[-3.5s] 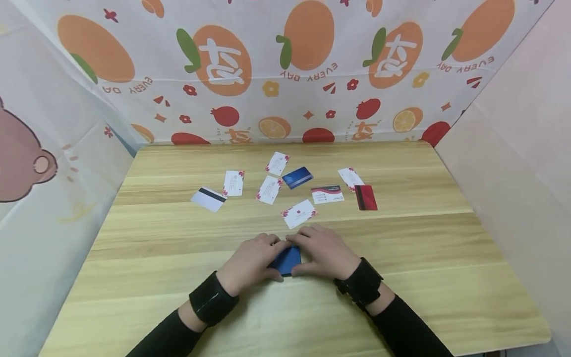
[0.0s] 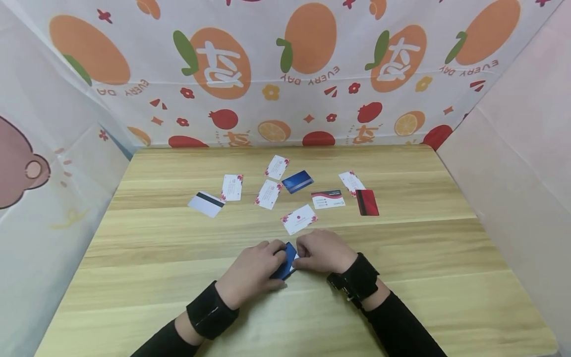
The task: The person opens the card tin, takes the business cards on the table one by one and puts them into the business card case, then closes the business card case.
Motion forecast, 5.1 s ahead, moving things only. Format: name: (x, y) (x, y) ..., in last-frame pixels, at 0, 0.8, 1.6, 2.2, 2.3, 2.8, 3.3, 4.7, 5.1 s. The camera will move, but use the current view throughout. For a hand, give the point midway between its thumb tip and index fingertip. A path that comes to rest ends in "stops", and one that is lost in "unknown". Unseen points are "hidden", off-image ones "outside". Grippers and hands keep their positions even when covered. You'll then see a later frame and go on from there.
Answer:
blue business card case: (285, 262) (288, 263) (277, 266) (275, 264) (275, 263) (284, 248) stops
white floral business card: (300, 219) (300, 219) (300, 219) (300, 219) (300, 219) (300, 219) (300, 219) (319, 231) (323, 233)
left hand: (272, 274) (267, 274) (250, 242) (251, 244) (252, 248) (257, 256) stops
right hand: (283, 264) (274, 264) (275, 267) (267, 261) (267, 261) (277, 250) (277, 250) (309, 236) (308, 232)

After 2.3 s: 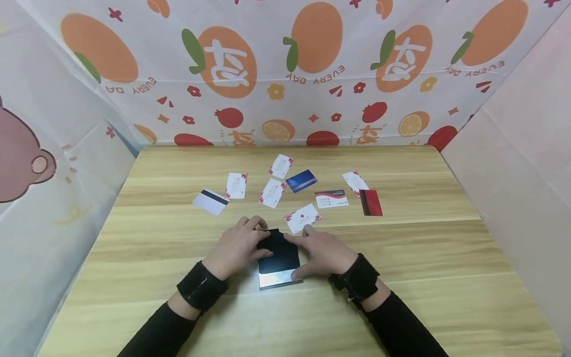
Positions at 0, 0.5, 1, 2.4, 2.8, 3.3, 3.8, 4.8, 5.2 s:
blue business card case: (278, 261) (288, 246) (288, 246) (289, 245) (289, 245) (289, 246) (287, 246) (288, 250) (287, 251)
white floral business card: (302, 218) (302, 218) (302, 218) (323, 228) (327, 230) (330, 232) (326, 231) (286, 235) (282, 239)
right hand: (271, 258) (281, 248) (281, 248) (312, 235) (311, 231) (316, 236) (313, 232) (285, 229) (277, 232)

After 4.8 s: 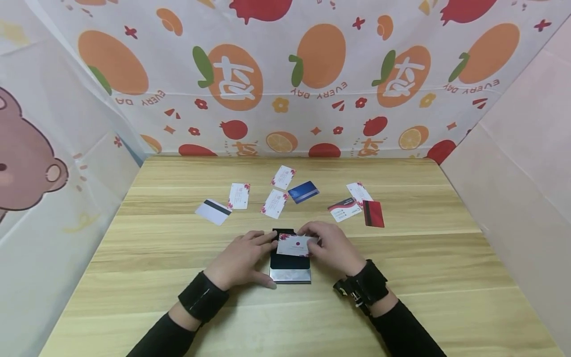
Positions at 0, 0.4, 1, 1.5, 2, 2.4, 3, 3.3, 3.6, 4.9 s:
white floral business card: (294, 245) (289, 249) (289, 262) stops
gray and white business card with red wave: (344, 209) (344, 209) (344, 209) (344, 209) (344, 209) (344, 209) (344, 209) (344, 209) (344, 209) (325, 226)
right hand: (288, 238) (280, 242) (279, 254) (279, 259) (279, 260) (278, 261) (280, 263) (279, 262) (279, 262) (304, 239)

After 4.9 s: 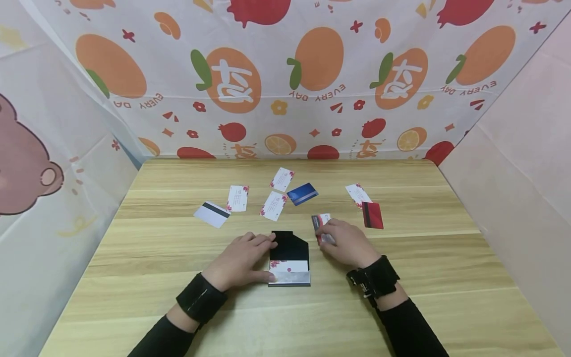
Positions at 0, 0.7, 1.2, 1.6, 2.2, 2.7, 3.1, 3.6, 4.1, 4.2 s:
gray and white business card with red wave: (324, 228) (327, 232) (324, 233) (322, 235) (323, 235) (326, 235) (328, 236) (327, 239) (331, 243) (332, 244)
right hand: (303, 241) (314, 232) (309, 235) (311, 237) (311, 240) (311, 237) (316, 233) (307, 239) (310, 237) (315, 234)

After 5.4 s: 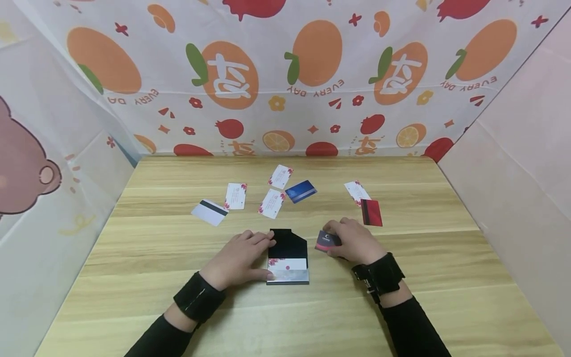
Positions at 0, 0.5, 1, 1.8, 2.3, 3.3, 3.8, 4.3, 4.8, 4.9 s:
gray and white business card with red wave: (330, 242) (326, 232) (295, 243) (285, 258) (286, 258) (286, 265) stops
red VIP card: (372, 212) (372, 212) (372, 212) (372, 212) (372, 212) (372, 212) (372, 212) (369, 208) (323, 230) (323, 230)
right hand: (310, 242) (309, 229) (283, 237) (271, 253) (274, 252) (271, 264) (297, 237) (335, 220) (305, 237) (306, 236)

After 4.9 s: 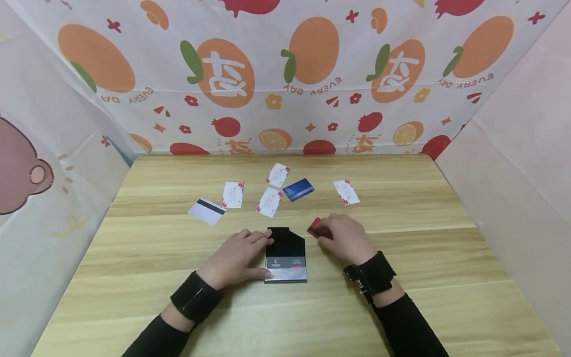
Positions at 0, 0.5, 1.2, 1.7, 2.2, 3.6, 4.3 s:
red VIP card: (320, 229) (324, 231) (323, 233) (324, 232) (327, 233) (287, 253) (285, 261)
right hand: (303, 235) (312, 231) (308, 242) (311, 232) (314, 226) (276, 244) (273, 256)

